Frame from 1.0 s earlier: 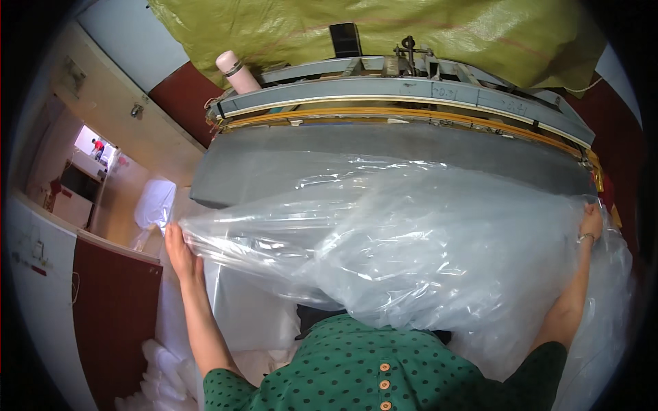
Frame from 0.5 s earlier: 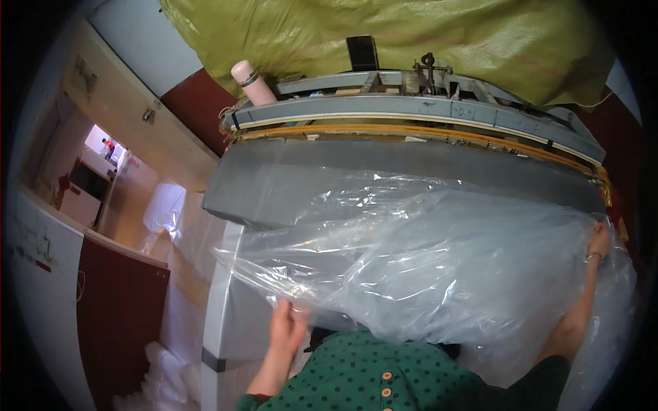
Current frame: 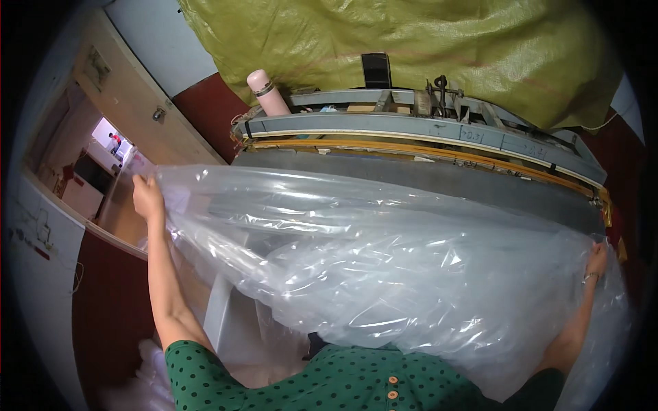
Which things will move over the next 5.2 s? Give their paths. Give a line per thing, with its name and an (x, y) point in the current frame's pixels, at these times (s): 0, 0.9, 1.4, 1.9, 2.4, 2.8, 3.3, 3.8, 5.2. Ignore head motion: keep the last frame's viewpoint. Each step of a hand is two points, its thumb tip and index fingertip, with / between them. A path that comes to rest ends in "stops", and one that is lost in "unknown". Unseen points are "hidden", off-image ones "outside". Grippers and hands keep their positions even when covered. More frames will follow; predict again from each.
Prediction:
large clear plastic bag: (386, 267) (400, 264) (398, 265) (432, 255) (429, 246) (425, 239) (422, 239) (410, 245) hidden
left hand: (151, 177)/(145, 177) (270, 179)/(270, 179) (274, 179)/(272, 176) (247, 147)/(247, 149) (255, 148)/(255, 152) (255, 146)/(253, 149) (257, 146)/(256, 147) (240, 179)/(237, 175) unknown
right hand: (596, 242)/(598, 249) (603, 250)/(604, 258) (605, 254)/(605, 254) (607, 220)/(608, 224) (589, 196)/(588, 201) (590, 198)/(591, 200) (593, 199)/(595, 201) (482, 361)/(491, 334) unknown

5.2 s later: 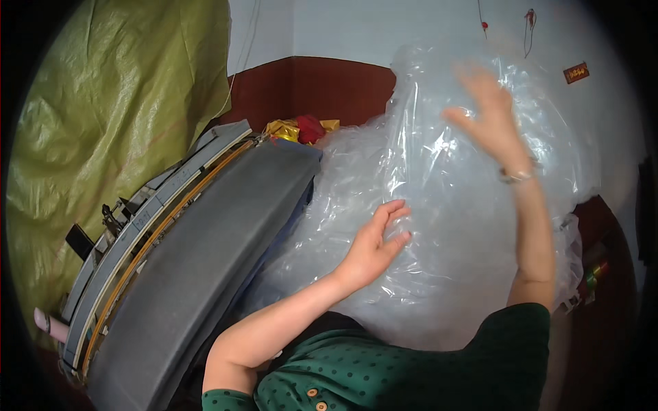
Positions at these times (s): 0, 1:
large clear plastic bag: (463, 175) (379, 233)
left hand: (406, 236)/(405, 212) (156, 334)/(158, 329)

